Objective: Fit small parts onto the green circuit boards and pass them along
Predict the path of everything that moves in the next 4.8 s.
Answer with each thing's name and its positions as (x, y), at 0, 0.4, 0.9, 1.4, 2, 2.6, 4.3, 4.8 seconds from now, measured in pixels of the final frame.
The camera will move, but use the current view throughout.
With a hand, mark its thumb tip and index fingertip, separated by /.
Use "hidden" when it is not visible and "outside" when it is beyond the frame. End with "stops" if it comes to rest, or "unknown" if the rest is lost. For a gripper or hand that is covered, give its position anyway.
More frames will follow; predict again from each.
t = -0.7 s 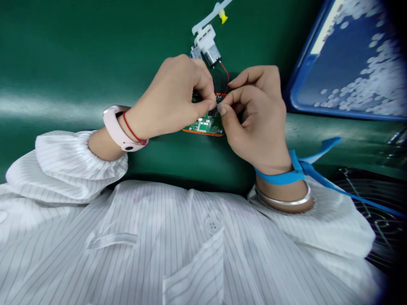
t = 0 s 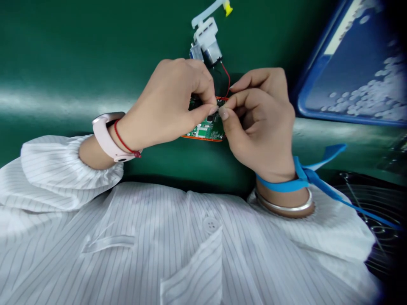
left hand: (225, 110)/(214, 119) (217, 105)/(205, 114) (220, 109)/(223, 85) (224, 101)/(217, 90) (214, 113)/(206, 117) (211, 111)/(201, 117) unknown

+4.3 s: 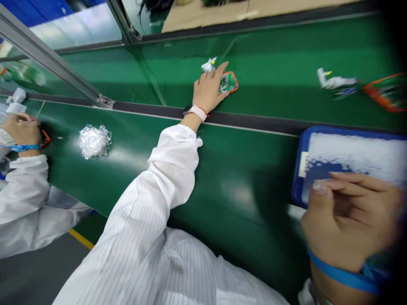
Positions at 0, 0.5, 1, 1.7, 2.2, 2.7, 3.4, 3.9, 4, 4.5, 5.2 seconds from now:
green circuit board in orange case with wired pump: (227, 83) (122, 85) stops
green circuit board in orange case with wired pump: (389, 91) (389, 91) (389, 91) (253, 106) (240, 175) (240, 185) (239, 184) (241, 184) (241, 183) (244, 181) (244, 182)
left hand: (225, 94)/(227, 67) (313, 100)/(305, 96) (265, 79)/(261, 77) (261, 121)/(252, 92) (238, 188)/(248, 168) (252, 181)/(244, 177) (252, 177)/(242, 174) (250, 173)/(246, 176) (248, 173)/(244, 176) (250, 176)/(248, 173) (248, 177)/(247, 172)
right hand: (315, 183)/(317, 188) outside outside (339, 164)/(336, 168) (339, 164)/(330, 169) (252, 178)/(252, 183) (253, 174)/(253, 181) (256, 178)/(254, 183) (256, 178)/(252, 184) (329, 169)/(324, 174) (312, 169)/(311, 171)

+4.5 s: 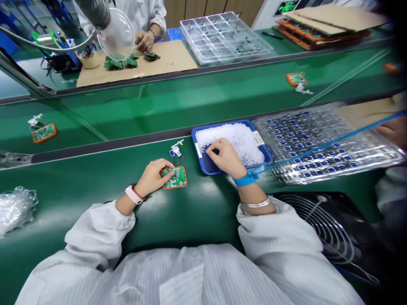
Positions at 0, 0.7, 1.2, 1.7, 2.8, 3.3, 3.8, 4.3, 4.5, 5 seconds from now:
green circuit board in orange case with wired pump: (174, 177) (171, 181) (166, 186) (167, 189) (160, 185) (94, 122) (85, 133) stops
left hand: (175, 172)/(174, 170) (176, 173)/(176, 170) (178, 170)/(179, 168) (178, 173)/(177, 175) (179, 183)/(175, 161) (144, 106)/(135, 96) (135, 103)/(131, 101) (132, 99)/(123, 113) (106, 78)/(104, 106) (124, 77)/(109, 107)
right hand: (209, 150)/(209, 154) (206, 153)/(208, 154) (184, 166)/(187, 166) (179, 174)/(181, 174) (185, 166)/(182, 165) (189, 165)/(185, 160) unknown

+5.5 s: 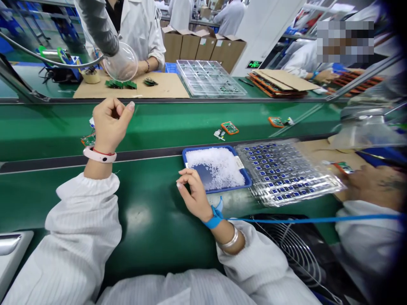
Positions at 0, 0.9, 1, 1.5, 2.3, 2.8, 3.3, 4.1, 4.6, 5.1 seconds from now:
green circuit board in orange case with wired pump: (230, 128) (230, 128) (230, 128) (230, 128) (230, 128) (230, 128) (230, 128) (230, 128) (138, 135) (158, 192)
left hand: (134, 104)/(119, 118) (147, 117)/(131, 125) (145, 116)/(129, 124) (140, 119)/(128, 126) (136, 138)/(134, 139) (137, 139)/(135, 140) (160, 137)/(156, 131) (137, 129)/(131, 126) (147, 141)/(137, 129) (158, 204)/(161, 183)
right hand: (181, 181)/(179, 183) (200, 174)/(191, 172) (200, 174)/(191, 173) (200, 174)/(191, 174) (195, 175)/(191, 178) (194, 175)/(192, 179) (195, 174)/(193, 176) (197, 173)/(196, 176) (198, 174)/(196, 177) (184, 181)/(183, 185)

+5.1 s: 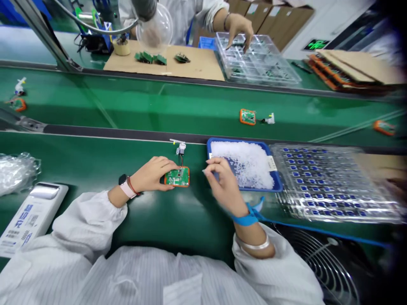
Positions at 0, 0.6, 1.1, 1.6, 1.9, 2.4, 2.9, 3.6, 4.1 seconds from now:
green circuit board in orange case with wired pump: (177, 176) (173, 179) (174, 177) (177, 174) (173, 174) (172, 176) (172, 176) (190, 169) (164, 110)
left hand: (175, 187)/(180, 168) (179, 174)/(180, 177) (178, 172)/(178, 173) (179, 173)/(181, 169) (180, 172)/(181, 170) (181, 173)/(182, 175) (177, 172)/(178, 175) (180, 182)/(180, 160) (165, 122)/(159, 104)
right hand: (207, 170)/(205, 174) (183, 174)/(183, 178) (189, 171)/(188, 175) (220, 164)/(218, 168) (217, 164)/(215, 168) (185, 173)/(184, 177) (185, 174)/(183, 178) (219, 161)/(218, 164) (221, 160)/(219, 163)

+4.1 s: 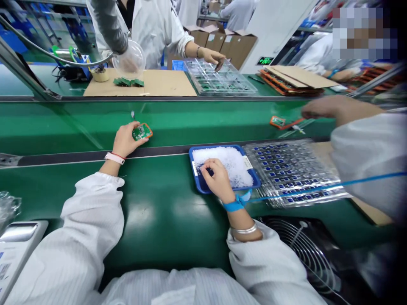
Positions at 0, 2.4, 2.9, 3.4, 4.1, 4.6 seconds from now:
green circuit board in orange case with wired pump: (142, 132) outside stops
white power bank with black display: (9, 262) (9, 262) (9, 262) (9, 262) (9, 262) (25, 249)
left hand: (148, 139)/(141, 124) (166, 186)/(156, 169) (165, 186)/(155, 170) (163, 187)/(157, 172) (142, 186)/(141, 181) (57, 238)/(15, 228)

